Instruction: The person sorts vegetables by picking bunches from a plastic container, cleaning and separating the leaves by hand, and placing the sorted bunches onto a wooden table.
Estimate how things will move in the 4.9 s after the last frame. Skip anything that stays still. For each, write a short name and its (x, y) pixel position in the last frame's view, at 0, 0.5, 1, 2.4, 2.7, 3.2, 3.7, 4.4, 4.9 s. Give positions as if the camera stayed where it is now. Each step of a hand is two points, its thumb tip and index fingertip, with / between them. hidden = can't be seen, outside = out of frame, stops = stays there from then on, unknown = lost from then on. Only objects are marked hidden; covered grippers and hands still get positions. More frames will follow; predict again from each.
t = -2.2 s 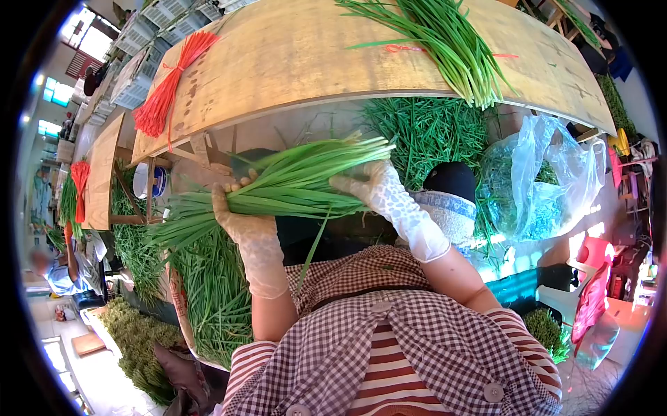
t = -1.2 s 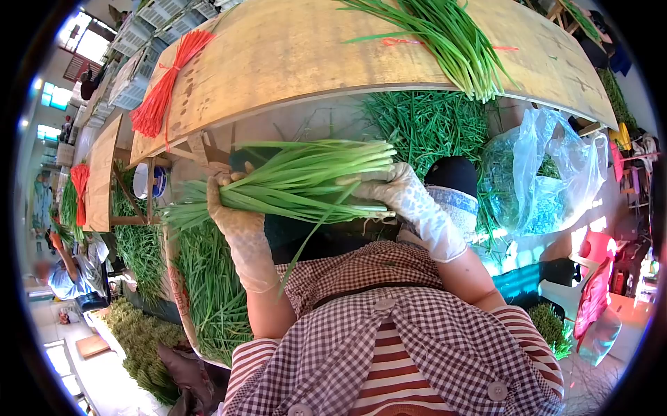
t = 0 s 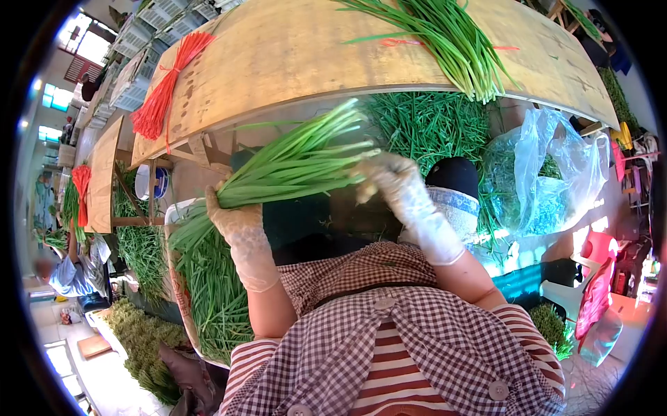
bunch of green garlic chives: (273, 174) (272, 178) (254, 175) (262, 165) (251, 164) (253, 157) (252, 161) (257, 156) (265, 167)
left hand: (205, 188)/(218, 184) (204, 187)/(216, 190) (183, 202)/(194, 196) (189, 197)/(202, 183) (180, 201)/(187, 188) (184, 198)/(193, 183) (185, 203)/(193, 184) (189, 197)/(197, 180) (193, 190)/(202, 182)
right hand: (361, 168)/(355, 167) (345, 182)/(346, 167) (417, 139)/(416, 133) (337, 199)/(332, 182) (371, 186)/(373, 180) (324, 195)/(329, 167) (368, 172)/(362, 164) (381, 146)/(376, 151) (347, 181)/(335, 176)

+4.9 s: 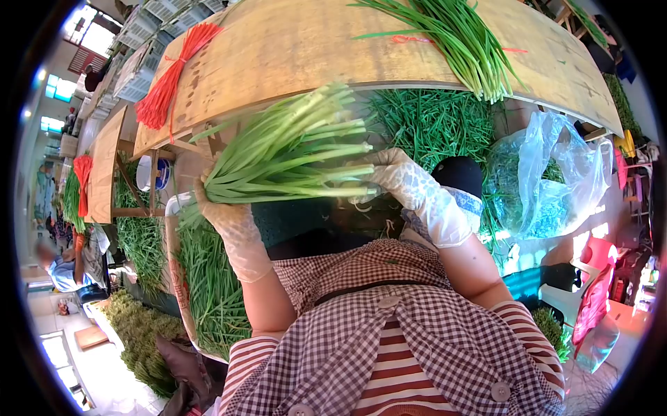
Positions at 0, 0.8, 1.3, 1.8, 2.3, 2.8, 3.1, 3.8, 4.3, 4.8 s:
bunch of green garlic chives: (271, 159) (264, 158) (272, 155) (271, 155) (276, 149) (269, 161) (259, 163) (252, 170) (278, 178) (250, 180)
left hand: (196, 180)/(206, 173) (194, 189)/(205, 175) (206, 184)/(215, 175) (204, 188)/(212, 174) (207, 184)/(216, 168) (199, 188)/(206, 178) (188, 194)/(199, 186) (179, 197)/(189, 198) (194, 187)/(203, 194) (170, 206)/(178, 203)
right hand: (354, 175)/(342, 170) (408, 142)/(409, 137) (347, 169)/(351, 149) (367, 169)/(353, 159) (356, 164)/(353, 155) (392, 172)/(384, 168) (409, 151)/(406, 137) (424, 157)/(423, 146) (328, 203)/(329, 178) (402, 159)/(401, 148)

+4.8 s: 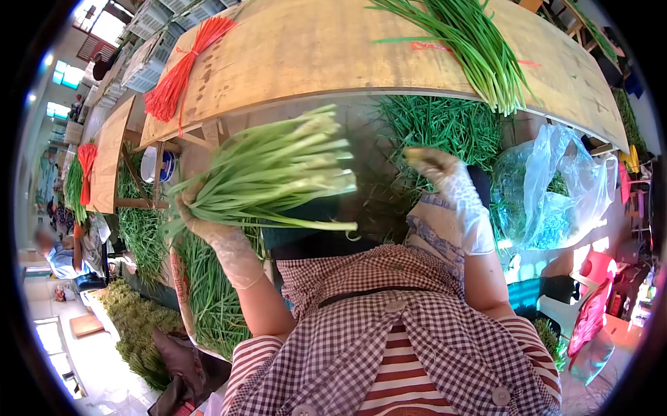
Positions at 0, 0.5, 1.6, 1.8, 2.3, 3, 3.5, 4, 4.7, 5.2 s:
bunch of green garlic chives: (261, 179) (287, 179) (288, 183) (286, 176) (286, 163) (306, 189) (284, 190) (297, 191) (278, 191) (275, 196)
left hand: (177, 201)/(185, 198) (202, 181)/(211, 186) (208, 182)/(218, 190) (209, 183)/(218, 188) (218, 182)/(223, 173) (223, 172)/(230, 182) (198, 191)/(209, 201) (215, 186)/(221, 195) (206, 197)/(205, 202) (194, 205)/(200, 213)
right hand: (415, 166)/(414, 155) (359, 201)/(351, 186) (367, 190)/(362, 173) (353, 212)/(351, 198) (360, 197)/(356, 189) (380, 183)/(370, 163) (405, 172)/(403, 148) (371, 193)/(366, 177) (376, 175)/(376, 170) (399, 165)/(402, 145)

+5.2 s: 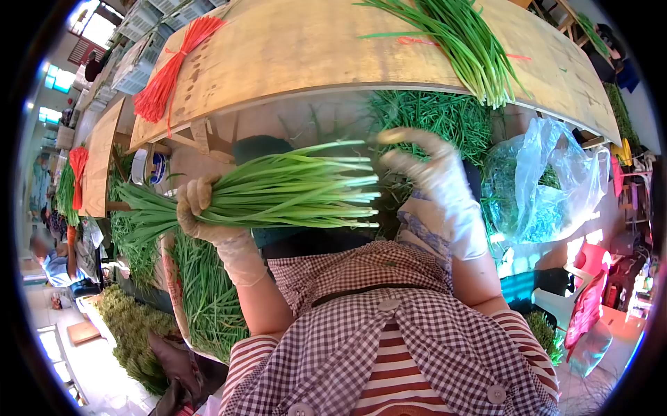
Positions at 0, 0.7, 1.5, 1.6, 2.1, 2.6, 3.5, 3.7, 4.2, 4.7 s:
bunch of green garlic chives: (263, 193) (247, 213) (269, 204) (265, 206) (259, 207) (256, 221) (277, 197) (256, 185) (248, 171) (262, 173)
left hand: (183, 204)/(189, 212) (163, 230)/(169, 233) (185, 207)/(193, 211) (181, 212)/(189, 214) (177, 217)/(185, 220) (170, 230)/(181, 229) (196, 187)/(202, 196) (171, 195)/(179, 207) (166, 192)/(177, 201) (189, 179)/(196, 191)
right hand: (387, 159)/(389, 139) (431, 144)/(433, 135) (348, 208)/(342, 192) (349, 202)/(344, 189) (355, 206)/(350, 180) (377, 190)/(370, 175) (345, 190)/(335, 172) (382, 155)/(381, 147) (358, 169)/(354, 149) (348, 170)/(347, 156)

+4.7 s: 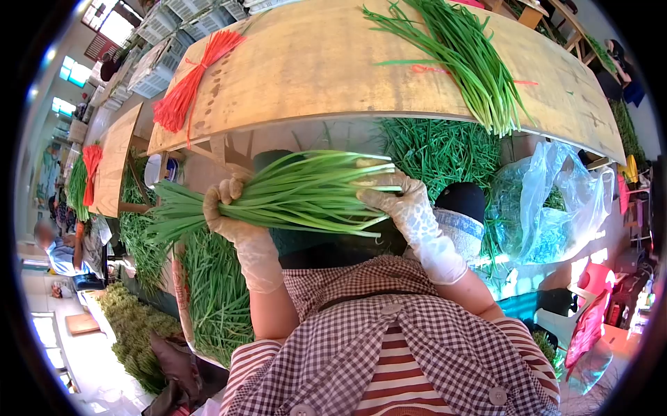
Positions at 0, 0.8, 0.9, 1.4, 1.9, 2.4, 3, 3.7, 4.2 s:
bunch of green garlic chives: (281, 194) (273, 203) (271, 203) (275, 205) (271, 197) (283, 195) (253, 211) (271, 214) (290, 207)
left hand: (211, 194)/(217, 205) (209, 186)/(216, 199) (209, 187)/(216, 200) (210, 184)/(220, 197) (186, 199)/(200, 210) (202, 195)/(212, 207) (165, 227)/(177, 235) (181, 215)/(192, 225) (203, 196)/(212, 209)
right hand: (361, 195)/(361, 182) (365, 188)/(365, 175) (366, 187)/(364, 177) (368, 190)/(365, 183) (400, 192)/(397, 175) (360, 204)/(358, 187) (435, 172)/(440, 156) (367, 199)/(360, 167) (356, 198)/(344, 181)

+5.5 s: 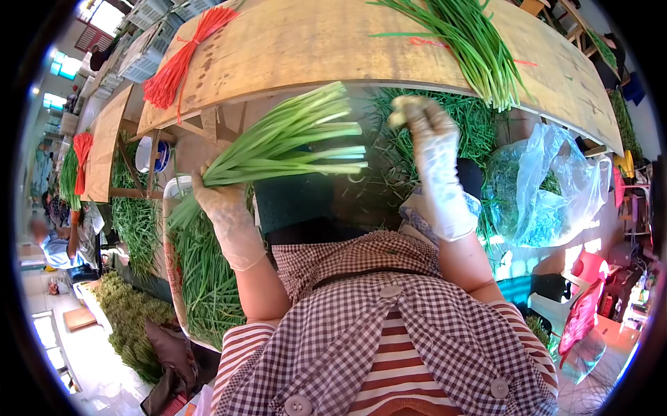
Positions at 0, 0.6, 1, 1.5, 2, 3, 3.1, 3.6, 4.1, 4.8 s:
bunch of green garlic chives: (269, 146) (284, 150) (289, 154) (258, 159) (273, 162) (261, 178) (260, 179) (270, 184) (278, 182) (255, 179)
left hand: (194, 173)/(205, 167) (210, 166)/(220, 166) (217, 162)/(228, 164) (188, 174)/(198, 172) (197, 159)/(206, 171) (168, 183)/(181, 191) (167, 185)/(182, 192) (176, 179)/(191, 187) (177, 171)/(190, 181) (161, 185)/(177, 197)
right hand: (402, 107)/(397, 101) (337, 142)/(335, 126) (336, 153)/(344, 126) (442, 118)/(441, 98) (346, 178)/(343, 164) (385, 159)/(381, 147) (363, 176)/(360, 164) (338, 187)/(328, 172) (343, 199)/(341, 171) (346, 175)/(346, 149)

